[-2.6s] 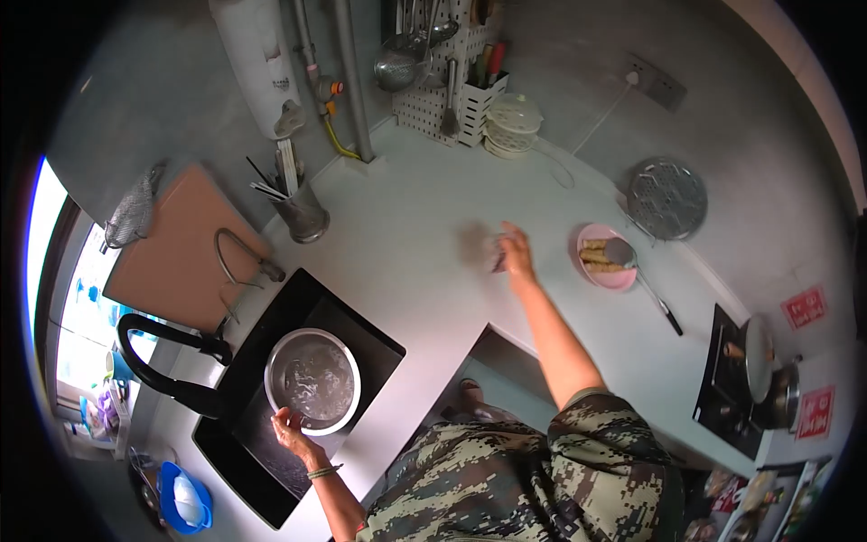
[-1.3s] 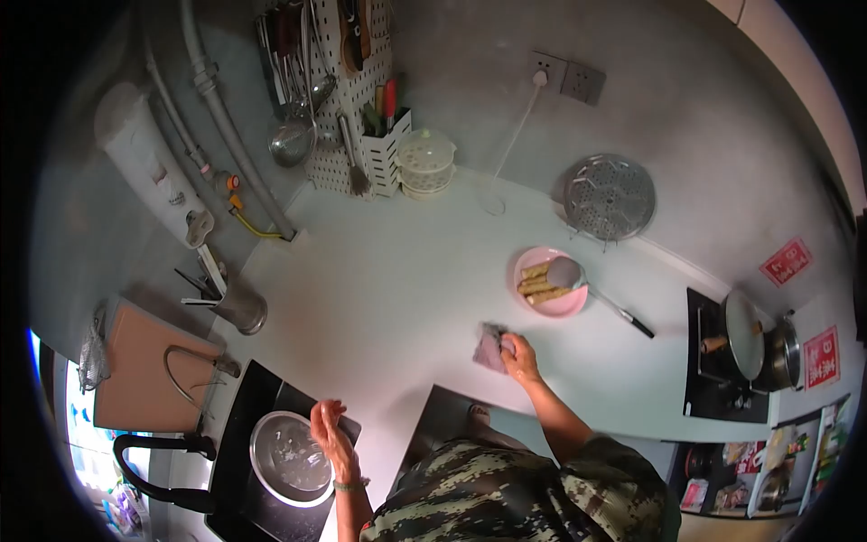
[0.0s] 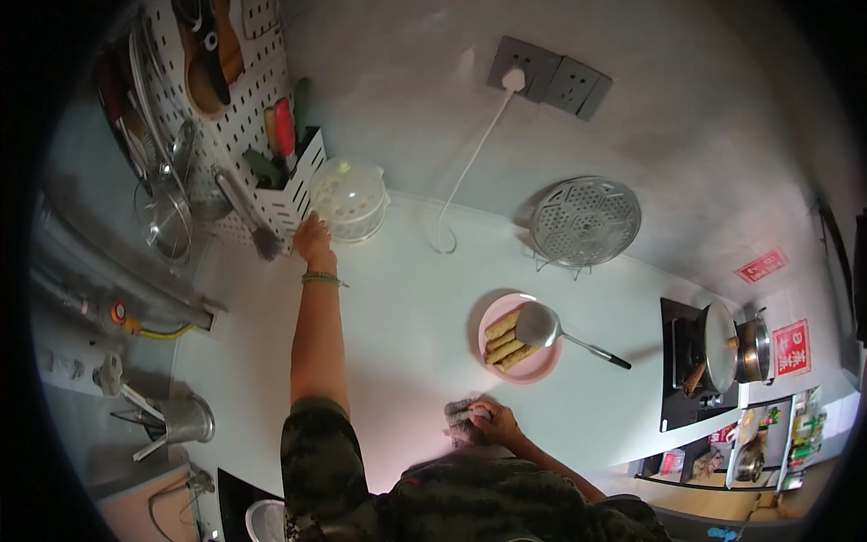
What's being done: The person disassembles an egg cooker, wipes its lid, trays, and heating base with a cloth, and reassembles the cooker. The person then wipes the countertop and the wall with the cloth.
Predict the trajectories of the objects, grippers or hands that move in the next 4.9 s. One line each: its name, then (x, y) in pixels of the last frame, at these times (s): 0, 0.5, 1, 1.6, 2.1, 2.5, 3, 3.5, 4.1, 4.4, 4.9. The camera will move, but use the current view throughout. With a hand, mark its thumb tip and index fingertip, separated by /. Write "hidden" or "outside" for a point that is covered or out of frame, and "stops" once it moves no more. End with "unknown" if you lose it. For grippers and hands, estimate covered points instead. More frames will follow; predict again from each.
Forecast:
purple cleaning cloth: (465, 420) (463, 419) (463, 419) (464, 419) (465, 420) (466, 419) (475, 426) (488, 441) (507, 385) (510, 380) (379, 352)
clear domed lid with green knob: (347, 188) (347, 188) (347, 185) (348, 185) (348, 186) (349, 204) (391, 311) (396, 374) (419, 391) (418, 386) (394, 387)
cream perforated upper egg tray: (351, 202) (351, 202) (350, 199) (351, 197) (350, 199) (351, 219) (393, 324) (397, 384) (403, 392) stops
lower egg tray with clear rim: (355, 222) (355, 222) (353, 221) (354, 221) (353, 221) (356, 240) hidden hidden hidden hidden hidden
egg cooker heating base: (358, 233) (358, 233) (356, 234) (357, 234) (356, 235) (360, 251) (397, 334) (404, 361) (414, 394) stops
left hand: (312, 210)/(321, 219) (301, 229)/(305, 232) (320, 226)/(326, 226) (319, 224)/(327, 227) (324, 231)/(329, 233) (354, 258)/(357, 262) (410, 364)/(409, 362) (364, 418)/(366, 413) (433, 423)/(367, 399) (441, 412)/(369, 378) (420, 403)/(347, 376)
right hand: (472, 418)/(473, 407) (474, 417)/(474, 406) (473, 415)/(473, 405) (474, 415)/(473, 405) (474, 415)/(473, 405) (474, 415)/(474, 404) (471, 420)/(465, 413) (484, 433)/(475, 427) (528, 366)/(508, 362) (527, 371)/(519, 354) (350, 345)/(362, 356)

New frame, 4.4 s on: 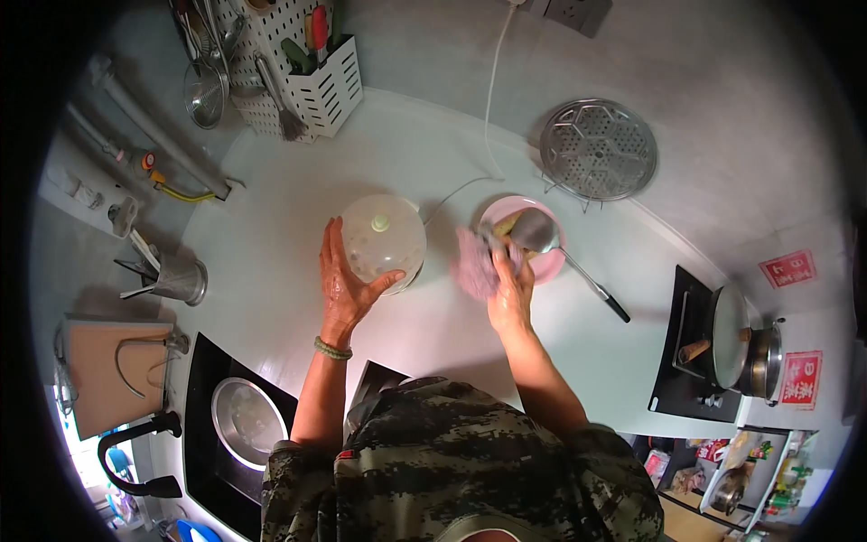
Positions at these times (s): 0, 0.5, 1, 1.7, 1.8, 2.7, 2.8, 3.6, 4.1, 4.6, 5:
purple cleaning cloth: (480, 262) (354, 199) (401, 207) (394, 241) (398, 219) (308, 204) (280, 198) (319, 230) (309, 314) (406, 292) (411, 279)
clear domed lid with green knob: (382, 237) (358, 232) (360, 225) (359, 225) (356, 226) (346, 236) (346, 236) (337, 226) (331, 318) (405, 298) (420, 304)
left hand: (400, 275)/(339, 221) (383, 262)/(320, 217) (383, 257)/(326, 210) (386, 260)/(329, 211) (386, 259)/(329, 211) (300, 195)/(290, 174) (267, 191)/(266, 172) (315, 230)/(309, 216) (310, 317)/(303, 303) (407, 302)/(393, 274) (404, 333)/(377, 294)
right hand: (498, 252)/(495, 237) (329, 184)/(340, 204) (388, 201)/(383, 192) (395, 243)/(392, 230) (399, 210)/(397, 200) (312, 166)/(305, 157) (367, 155)/(361, 141) (342, 219)/(340, 204) (326, 327)/(323, 303) (422, 303)/(425, 276) (416, 281)/(413, 265)

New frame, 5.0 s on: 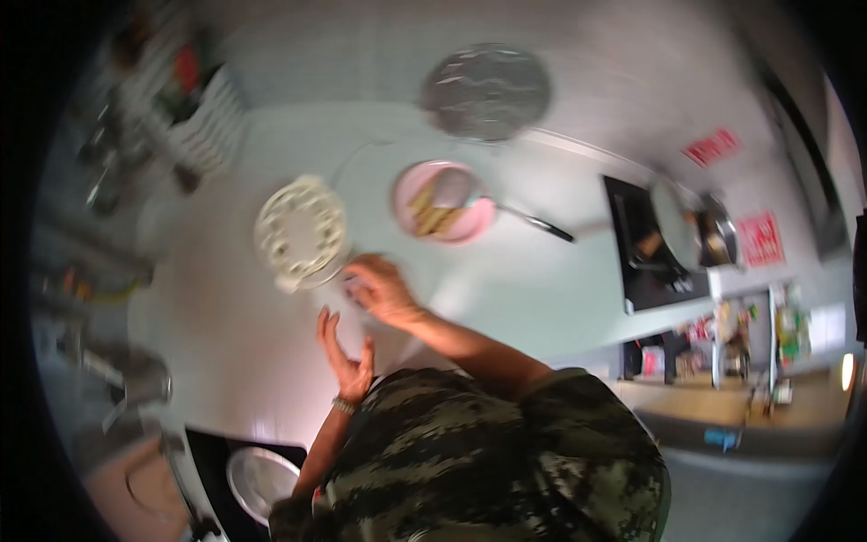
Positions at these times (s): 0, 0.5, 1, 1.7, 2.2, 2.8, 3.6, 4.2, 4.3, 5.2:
purple cleaning cloth: (355, 283) (402, 260) (387, 256) (443, 299) (386, 265) (392, 282) (354, 317) (357, 329) (345, 315) (405, 307)
clear domed lid with green knob: (374, 303) (392, 304) (410, 304) (407, 300) (401, 302) (394, 333) (371, 310) (363, 296) stops
left hand: (370, 338)/(329, 312) (407, 318)/(387, 284) (415, 318)/(405, 292) (415, 316)/(399, 288) (402, 311)/(381, 284) (396, 287)/(387, 262) (374, 339)/(355, 323) (361, 349)/(359, 324) (352, 330)/(342, 306) (379, 338)/(365, 304)
right hand: (360, 283)/(351, 268) (405, 264)/(411, 239) (393, 261)/(384, 243) (440, 296)/(437, 281) (381, 242)/(368, 238) (410, 326)/(403, 309) (391, 299)/(381, 282) (386, 285)/(379, 267) (385, 280)/(377, 262) (408, 301)/(404, 284)

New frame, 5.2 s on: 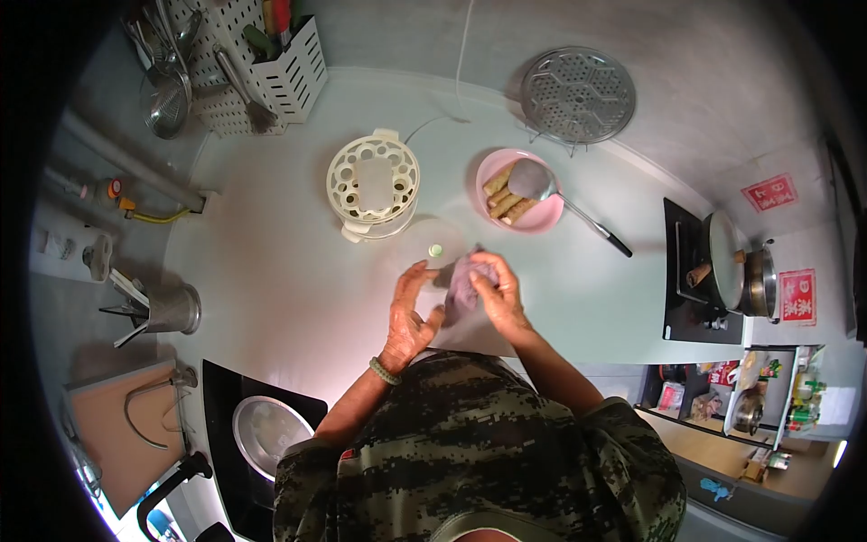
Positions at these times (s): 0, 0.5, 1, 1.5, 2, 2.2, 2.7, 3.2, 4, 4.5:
purple cleaning cloth: (467, 280) (450, 229) (490, 232) (472, 212) (468, 195) (441, 171) (433, 184) (472, 142) (446, 140) (444, 143)
cream perforated upper egg tray: (373, 180) (373, 180) (373, 180) (370, 180) (367, 184) (362, 181) (379, 181) (405, 124) (380, 115) (374, 128)
lower egg tray with clear rim: (377, 196) (377, 196) (377, 196) (377, 196) (381, 199) (380, 194) (386, 195) (412, 146) (385, 139) (383, 153)
translucent plastic measuring cup: (375, 184) (375, 184) (375, 184) (372, 183) (364, 184) (353, 179) (363, 177) (390, 116) (359, 104) (353, 132)
left hand: (436, 305)/(431, 269) (447, 262)/(434, 237) (365, 253)/(341, 243) (343, 206)/(331, 205) (332, 203)/(325, 199) (329, 209)/(325, 203) (336, 198)/(331, 190) (350, 129)/(352, 127) (333, 122)/(320, 109) (329, 151)/(328, 139)
right hand: (472, 275)/(472, 257) (455, 239)/(451, 217) (495, 227)/(503, 202) (474, 207)/(481, 185) (473, 190)/(480, 172) (443, 170)/(452, 155) (438, 173)/(437, 161) (472, 109)/(465, 109) (447, 95)/(441, 104) (449, 105)/(442, 108)

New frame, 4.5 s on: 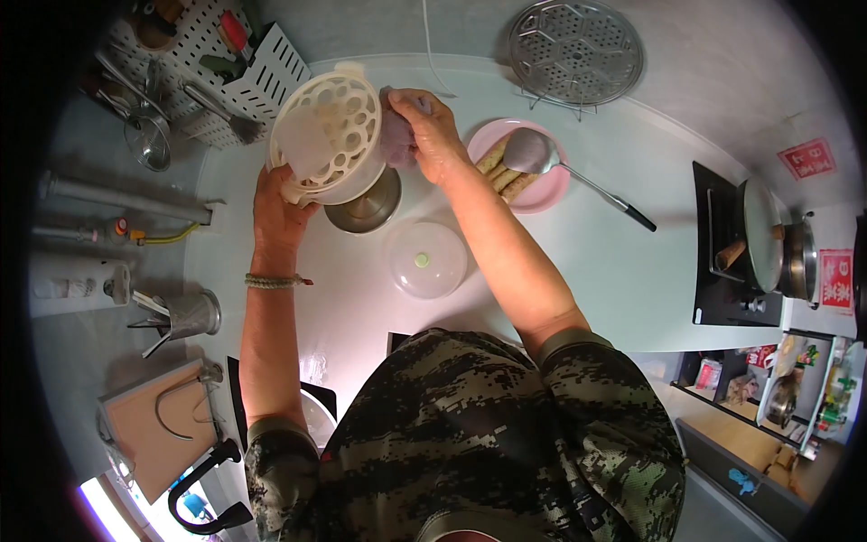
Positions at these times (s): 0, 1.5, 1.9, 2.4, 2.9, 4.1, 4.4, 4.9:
purple cleaning cloth: (398, 133) (378, 180) (403, 112) (403, 140) (352, 278) (407, 262) (429, 270) (432, 266)
cream perforated upper egg tray: (325, 131) (326, 140) (339, 148) (347, 172) (305, 301) (351, 270) (367, 260) (364, 263)
lower egg tray with clear rim: (340, 154) (347, 156) (353, 168) (360, 187) (297, 301) (296, 311) stops
translucent plastic measuring cup: (305, 141) (291, 154) (299, 160) (305, 183) (283, 310) (289, 302) (272, 326) (237, 318)
left hand: (285, 164)/(291, 149) (289, 179)/(291, 159) (296, 186)/(288, 158) (297, 211)/(287, 178) (283, 322)/(277, 293) (334, 302)/(284, 294) (312, 305)/(269, 328) (246, 290)/(221, 287)
right hand: (391, 92)/(393, 95) (371, 189)/(389, 153) (395, 124)/(407, 89) (403, 131)/(390, 110) (329, 282)/(330, 252) (385, 263)/(389, 233) (410, 260)/(417, 228) (409, 254)/(416, 219)

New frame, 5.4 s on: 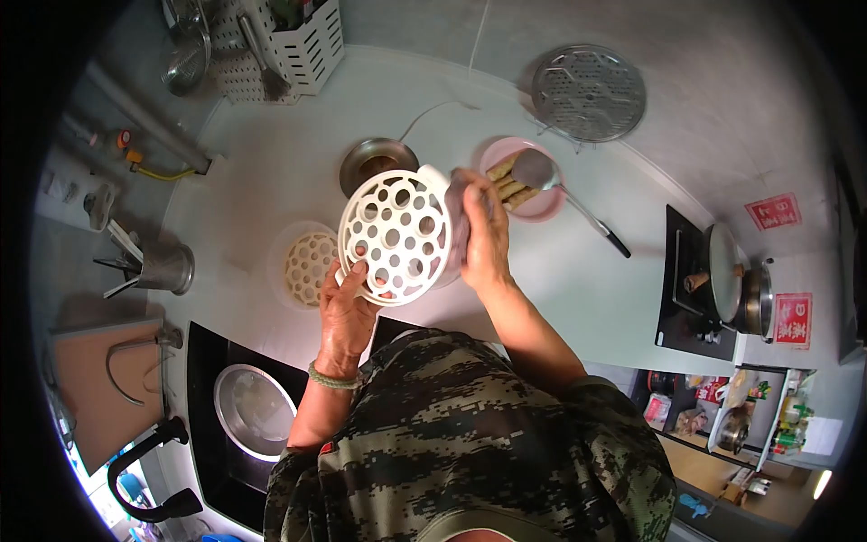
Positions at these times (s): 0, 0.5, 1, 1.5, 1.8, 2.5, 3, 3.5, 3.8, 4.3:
purple cleaning cloth: (462, 217) (486, 202) (395, 157) (417, 195) (334, 241) (424, 173) (515, 180) (387, 226) (427, 168) (330, 231)
cream perforated upper egg tray: (394, 237) (370, 206) (397, 244) (397, 246) (385, 182) (376, 201) (367, 174) (318, 212) (355, 247) (362, 243)
left hand: (356, 264)/(362, 248) (330, 230)/(329, 218) (363, 246)/(353, 234) (358, 243)/(354, 234) (326, 214)/(336, 198) (305, 216)/(319, 204) (308, 194)/(334, 178) (378, 229)/(391, 221) (393, 246)/(409, 240) (385, 237)/(411, 240)
right hand: (477, 186)/(459, 173) (495, 188)/(523, 163) (398, 165)/(394, 143) (424, 161)/(419, 141) (346, 249)/(343, 213) (431, 185)/(436, 156) (537, 176)/(564, 149) (340, 300)/(326, 274) (414, 173)/(424, 115) (333, 234)/(326, 196)

